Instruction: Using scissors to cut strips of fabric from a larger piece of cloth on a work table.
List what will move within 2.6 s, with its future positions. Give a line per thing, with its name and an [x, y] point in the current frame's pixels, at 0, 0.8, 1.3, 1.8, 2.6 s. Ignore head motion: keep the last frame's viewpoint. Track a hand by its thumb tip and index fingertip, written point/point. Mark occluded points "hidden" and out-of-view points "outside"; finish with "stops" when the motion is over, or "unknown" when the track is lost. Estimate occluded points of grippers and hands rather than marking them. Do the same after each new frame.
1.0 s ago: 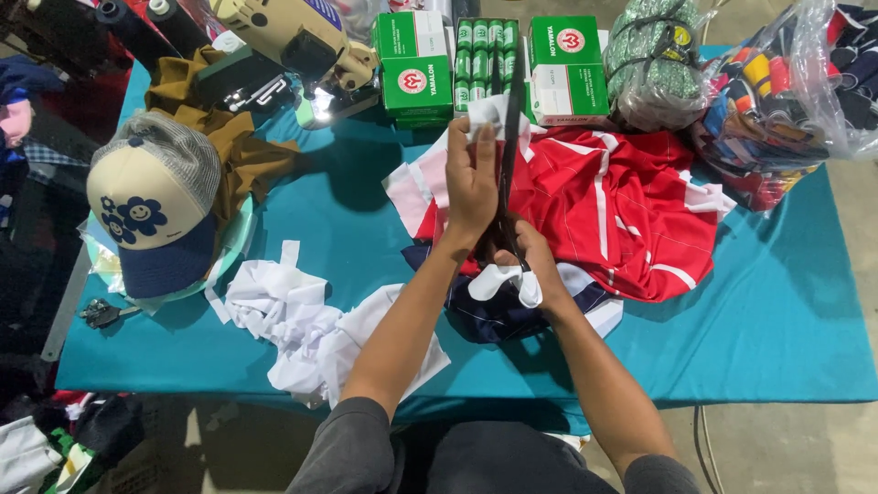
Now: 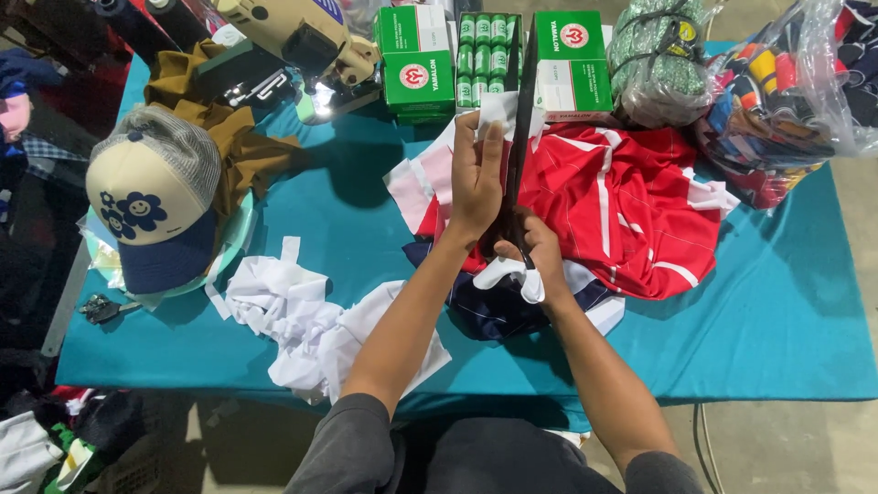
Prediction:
large black scissors: [513, 192] [532, 197] [537, 224] stops
red fabric strip with white end: [497, 123] [446, 179] [546, 156] [601, 142] [552, 200]
left hand: [492, 131]/[502, 120] [447, 120]/[451, 106] [528, 197]/[540, 129] [416, 172]/[402, 183] [377, 127]/[364, 101]
right hand: [483, 237]/[503, 235] [560, 261]/[562, 214] [511, 176]/[515, 174] [804, 103]/[785, 94] [720, 90]/[723, 85]

